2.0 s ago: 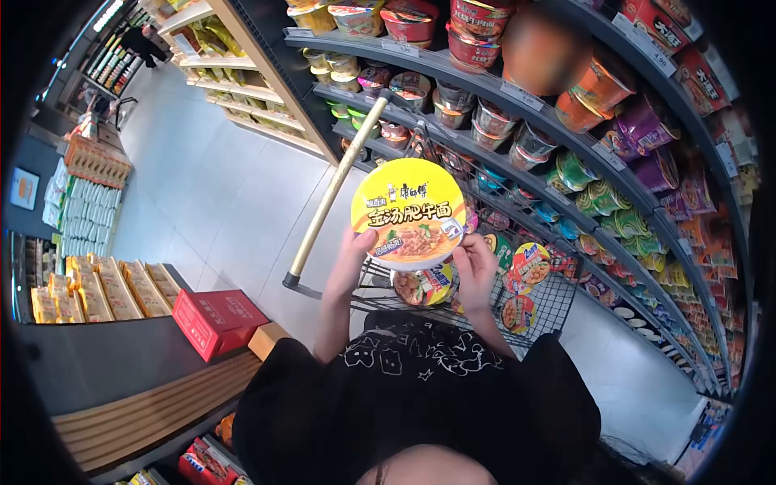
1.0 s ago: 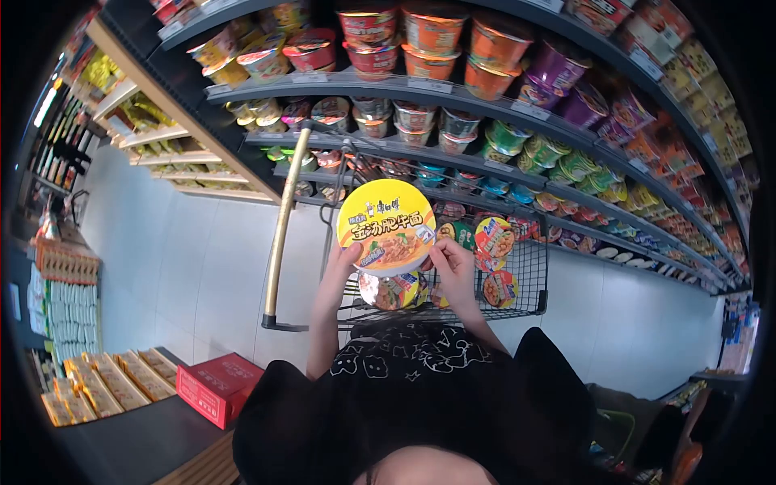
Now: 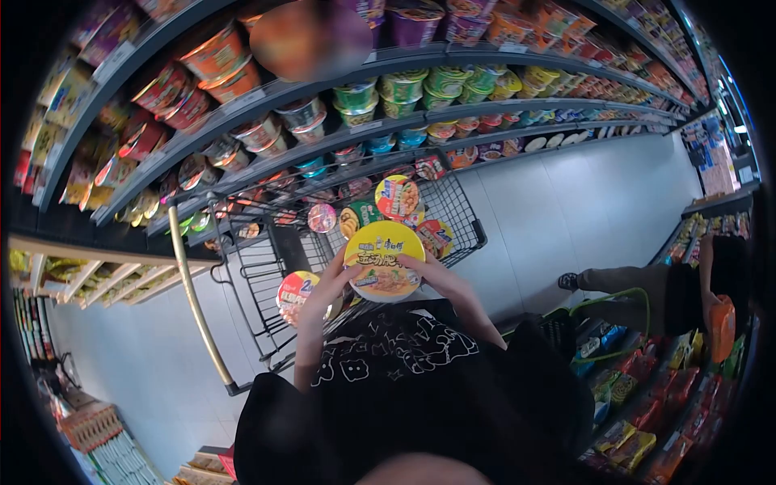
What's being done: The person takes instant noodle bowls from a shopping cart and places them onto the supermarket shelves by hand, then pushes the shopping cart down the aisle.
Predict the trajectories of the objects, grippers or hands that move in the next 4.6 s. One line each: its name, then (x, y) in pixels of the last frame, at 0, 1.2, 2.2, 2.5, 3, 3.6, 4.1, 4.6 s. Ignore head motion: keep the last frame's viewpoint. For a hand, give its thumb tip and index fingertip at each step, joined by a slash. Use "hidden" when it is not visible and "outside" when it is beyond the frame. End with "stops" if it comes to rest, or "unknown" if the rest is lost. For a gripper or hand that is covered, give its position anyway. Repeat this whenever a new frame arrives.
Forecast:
yellow-lidded noodle bowl: (384, 261) (535, 92) (510, 80) (510, 80) hidden hidden hidden hidden
red and yellow noodle bowl: (299, 297) (299, 297) (299, 297) (299, 297) (307, 300) (324, 274) (355, 207) (358, 206)
white and orange noodle bowl: hidden hidden hidden hidden hidden (335, 303) (322, 294) (339, 284)
left hand: (360, 267)/(353, 243) (480, 212)/(471, 209) (470, 227)/(459, 227) (407, 254)/(408, 255) (277, 321)/(286, 317) (318, 307)/(308, 311) (320, 305)/(316, 302) (332, 299)/(329, 293)
right hand: (399, 258)/(396, 247) (539, 101)/(536, 99) (507, 130)/(502, 130) (472, 211)/(465, 212) (338, 273)/(339, 264) (341, 268)/(341, 268) (364, 209)/(370, 205) (369, 264)/(367, 254)

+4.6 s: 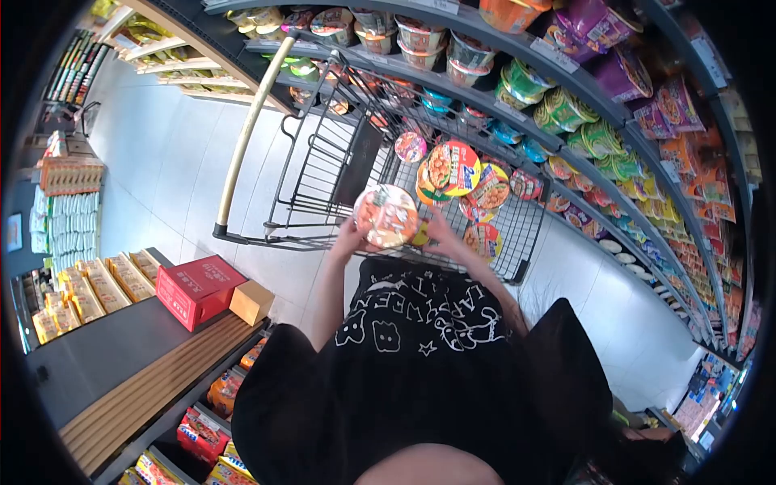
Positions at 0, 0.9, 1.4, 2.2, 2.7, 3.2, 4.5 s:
white and orange noodle bowl: (386, 216) (221, 51) (295, 22) hidden hidden hidden hidden
red noodle bowl: hidden (376, 211) (376, 211) (376, 211) (373, 212) (375, 217) outside
left hand: (371, 224)/(370, 216) (191, 70)/(209, 71) (277, 14)/(289, 27) (259, 26)/(262, 26) (363, 226)/(365, 223) (358, 219)/(357, 217) outside
right hand: (426, 223)/(429, 212) (409, 194)/(410, 182) (408, 206)/(406, 201) (402, 222)/(406, 217) (385, 217)/(393, 220) (382, 222)/(390, 222) (398, 203)/(390, 196)

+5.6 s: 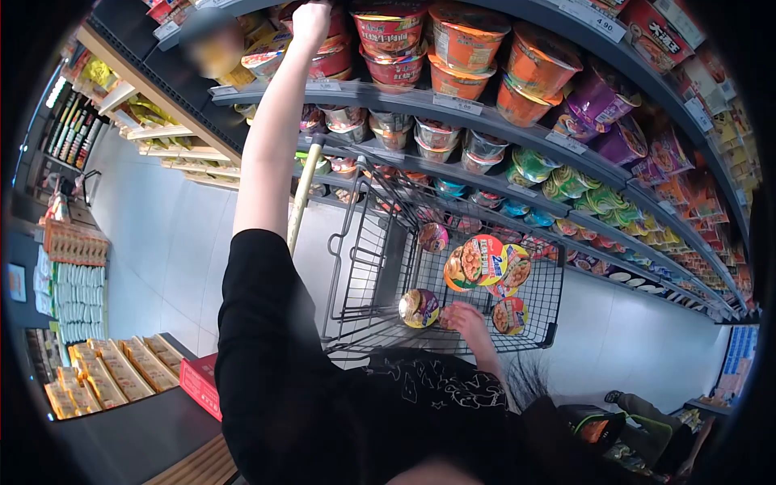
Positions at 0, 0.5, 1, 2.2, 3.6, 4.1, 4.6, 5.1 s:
left hand: (329, 5)/(325, 7) (303, 16)/(299, 5) (307, 69)/(293, 51) (407, 330)/(404, 323) (416, 302)/(421, 302) (410, 311)/(411, 305) (429, 247)/(427, 250) (424, 244)/(420, 248)
right hand: (461, 311)/(454, 304) (460, 308)/(453, 303) (446, 316)/(444, 314) (435, 307)/(440, 306) (496, 328)/(493, 323) (492, 337)/(493, 327) (502, 338)/(501, 333) (497, 335)/(496, 328)

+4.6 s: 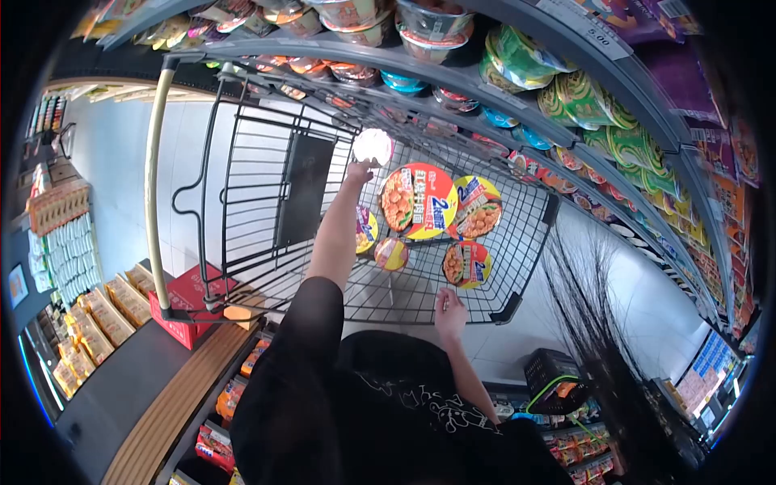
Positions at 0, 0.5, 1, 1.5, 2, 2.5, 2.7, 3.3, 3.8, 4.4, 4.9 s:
wire shopping cart with gold handle: (370, 212) (370, 212) (370, 212) (368, 206) (389, 206) (389, 215) (379, 219) (369, 206) (378, 188) stops
pink-lidded noodle bowl: (372, 148) (359, 145) (182, 350) (89, 204) (160, 37) (191, 22) (194, 21) (194, 21) (194, 21) (194, 21) hidden
left hand: (369, 159)/(368, 162) (348, 160)/(345, 165) (187, 357)/(192, 344) (101, 233)/(89, 191) (163, 45)/(156, 36) (194, 37)/(176, 30) (168, 137)/(176, 121) (157, 211)/(160, 196) (149, 211)/(140, 196) (158, 222)/(150, 216) (161, 223)/(154, 222)
right hand: (445, 297)/(446, 290) (433, 298)/(434, 289) (189, 356)/(185, 313) (126, 264)/(115, 241) (151, 255)/(142, 231) (157, 257)/(153, 231) (153, 254)/(147, 228) (172, 271)/(175, 252) (387, 309)/(391, 304) (428, 307)/(429, 307) (435, 306)/(436, 307)

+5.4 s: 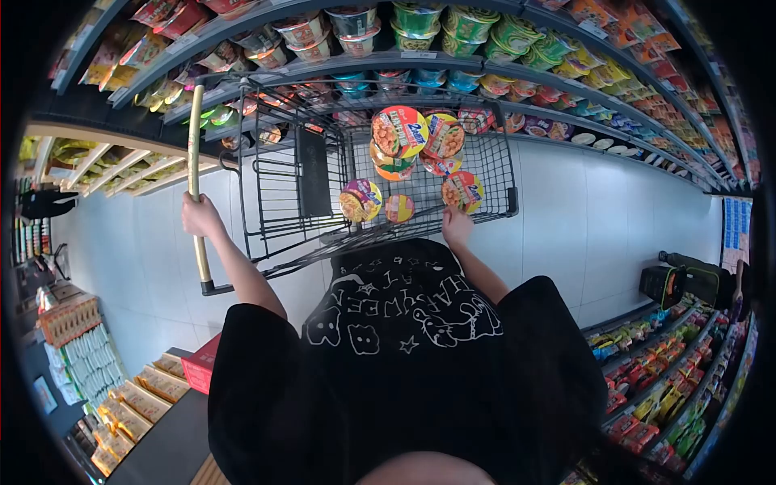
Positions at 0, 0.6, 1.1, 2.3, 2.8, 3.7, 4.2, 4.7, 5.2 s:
wire shopping cart with gold handle: (364, 170) (368, 173) (366, 176) (379, 184) (374, 188) (396, 186) (413, 183) (455, 183) (493, 180)
red and yellow noodle bowl: (399, 131) (397, 135) (387, 152) (373, 210) stops
left hand: (198, 198)/(192, 199) (389, 143)/(380, 154) (383, 161)/(387, 176) (338, 238)/(338, 239) (340, 237)/(340, 238) (370, 257)/(364, 260) (417, 250)/(411, 252) (484, 242)/(480, 243) (537, 231)/(534, 231)
right hand: (447, 211)/(448, 213) (449, 216)/(448, 217) (450, 219)/(449, 220) (440, 267)/(471, 269) (438, 266)/(465, 265) (480, 250)/(481, 249) (521, 237)/(521, 239) (564, 225)/(562, 227) (579, 223)/(582, 217)

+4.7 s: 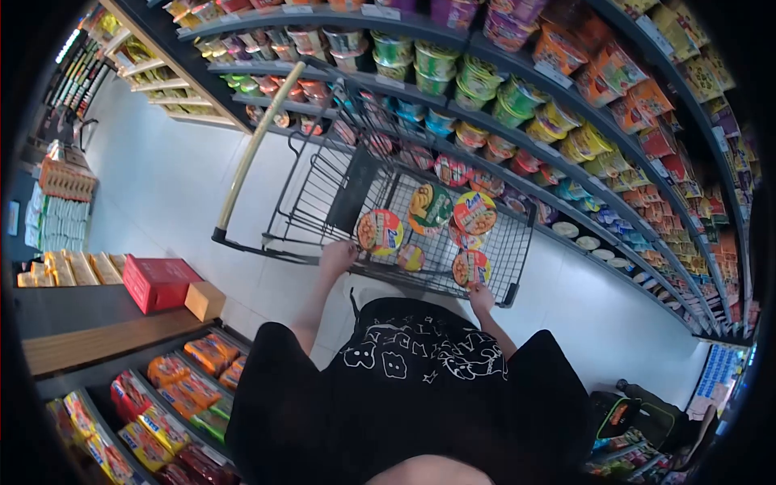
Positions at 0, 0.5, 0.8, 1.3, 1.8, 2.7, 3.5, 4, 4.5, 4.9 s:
wire shopping cart with gold handle: (394, 212) (435, 226) (461, 238) (488, 248) stops
red and yellow noodle bowl: (380, 230) (380, 230) (461, 256) (488, 259) (653, 240) hidden hidden hidden hidden (670, 121)
red and yellow noodle bowl: (474, 213) (474, 213) (474, 213) (474, 213) (474, 213) (474, 213) (594, 269) (707, 193) (709, 178) (710, 166)
red and yellow noodle bowl: hidden hidden hidden (679, 165) (679, 165) (679, 165) (679, 165) (674, 157) (670, 150) (667, 144)
left hand: (355, 250)/(352, 250) (416, 264)/(415, 264) (444, 277)/(440, 279) (469, 275)/(463, 262) (627, 232)/(620, 227) (617, 200)/(617, 195) (609, 266)/(603, 256) (707, 176)/(702, 166) unknown
right hand: (473, 285)/(473, 288) (503, 296)/(510, 293) (461, 254)/(484, 249) (487, 264)/(492, 261) (641, 278)/(668, 248) (647, 203)/(648, 200) (626, 280)/(627, 278) (698, 198)/(716, 201) unknown

